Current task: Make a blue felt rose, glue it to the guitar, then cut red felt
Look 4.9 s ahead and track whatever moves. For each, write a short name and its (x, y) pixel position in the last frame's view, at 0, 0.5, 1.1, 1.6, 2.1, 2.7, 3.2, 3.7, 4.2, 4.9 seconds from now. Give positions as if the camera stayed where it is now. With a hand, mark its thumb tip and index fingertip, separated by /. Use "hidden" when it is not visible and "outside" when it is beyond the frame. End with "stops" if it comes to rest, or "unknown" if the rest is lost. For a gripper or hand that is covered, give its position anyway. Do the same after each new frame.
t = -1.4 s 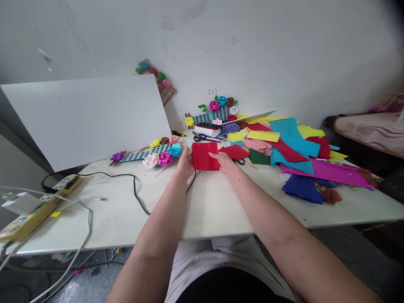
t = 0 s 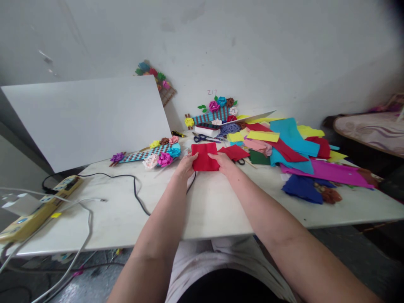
red felt strip: (206, 157) (203, 157) (200, 157) (206, 153) (201, 149) (203, 151) (203, 151) (203, 151) (199, 152) (204, 152)
left hand: (200, 154)/(200, 150) (194, 154)/(195, 150) (189, 152)/(188, 149) (188, 148)/(188, 144) (187, 149)/(187, 144) (190, 150)/(190, 146) (193, 148)/(192, 146) stops
right hand: (207, 153)/(208, 152) (208, 154)/(210, 155) (210, 150)/(209, 161) (192, 172)/(192, 170) unknown

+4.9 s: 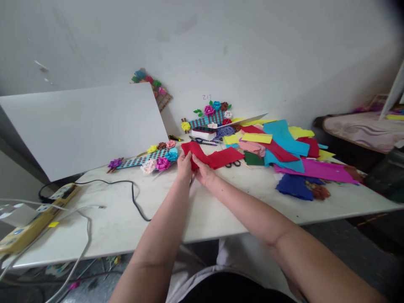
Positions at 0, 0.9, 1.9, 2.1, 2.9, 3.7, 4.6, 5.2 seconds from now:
right hand: (193, 155)/(193, 154) (203, 150)/(202, 150) (203, 153)/(205, 148) (204, 153)/(205, 149) (204, 153)/(205, 148) (203, 154)/(204, 150) (204, 153)/(206, 151) (201, 155)/(201, 154)

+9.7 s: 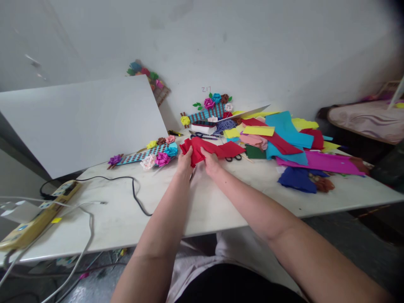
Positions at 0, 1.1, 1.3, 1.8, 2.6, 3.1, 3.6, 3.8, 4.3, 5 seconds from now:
black-handled scissors: (234, 157) (234, 157) (234, 157) (234, 157) (229, 154) (229, 156) (228, 164) (225, 165) (222, 164) (222, 146)
left hand: (192, 146)/(191, 146) (194, 146)/(190, 147) (194, 147)/(190, 147) (193, 148)/(189, 147) (194, 149)/(189, 148) (193, 149)/(188, 147) (191, 148)/(187, 146) (190, 147)/(186, 147) (186, 146)/(181, 146) (190, 146)/(185, 146)
right hand: (201, 147)/(201, 146) (229, 137)/(225, 135) (226, 138)/(224, 139) unknown

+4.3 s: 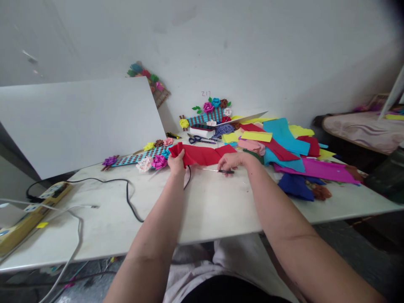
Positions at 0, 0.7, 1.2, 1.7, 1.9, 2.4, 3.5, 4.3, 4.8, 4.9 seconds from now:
red felt strip: (200, 156) (199, 157) (204, 163) (206, 165) (206, 165) (207, 165) (202, 159) (201, 152) stops
black-handled scissors: (221, 171) (222, 153) (213, 144) (210, 145) (210, 144) (213, 144) (222, 148) (218, 145) (218, 146) (216, 148)
left hand: (184, 150)/(179, 149) (188, 150)/(183, 149) (202, 155)/(197, 150) (206, 158)/(202, 151) (207, 158)/(202, 151) (206, 158)/(203, 156) (194, 154)/(192, 151) (189, 153)/(187, 151) stops
right hand: (224, 173)/(219, 174) (224, 155)/(220, 158) (205, 147)/(209, 142) (204, 151)/(205, 143) (205, 152)/(205, 142) (205, 150)/(205, 139) (215, 154)/(219, 153) (213, 149)/(216, 144) (211, 148)/(214, 148) (209, 151)/(211, 151)

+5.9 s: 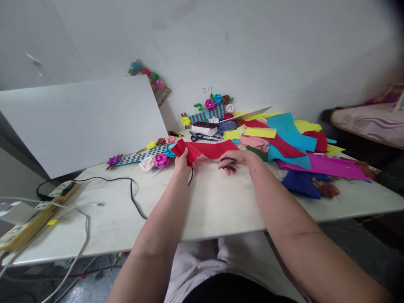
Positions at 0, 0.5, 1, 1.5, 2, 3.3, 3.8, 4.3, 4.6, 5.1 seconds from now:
black-handled scissors: (220, 162) (226, 160) (222, 158) (211, 158) (208, 158) stops
right hand: (218, 167)/(221, 170) (224, 168)/(226, 168) (221, 166)/(225, 168) (207, 162)/(214, 167) (205, 161)/(211, 166) (204, 162)/(211, 165) (205, 163)/(214, 165) (203, 161)/(209, 165) stops

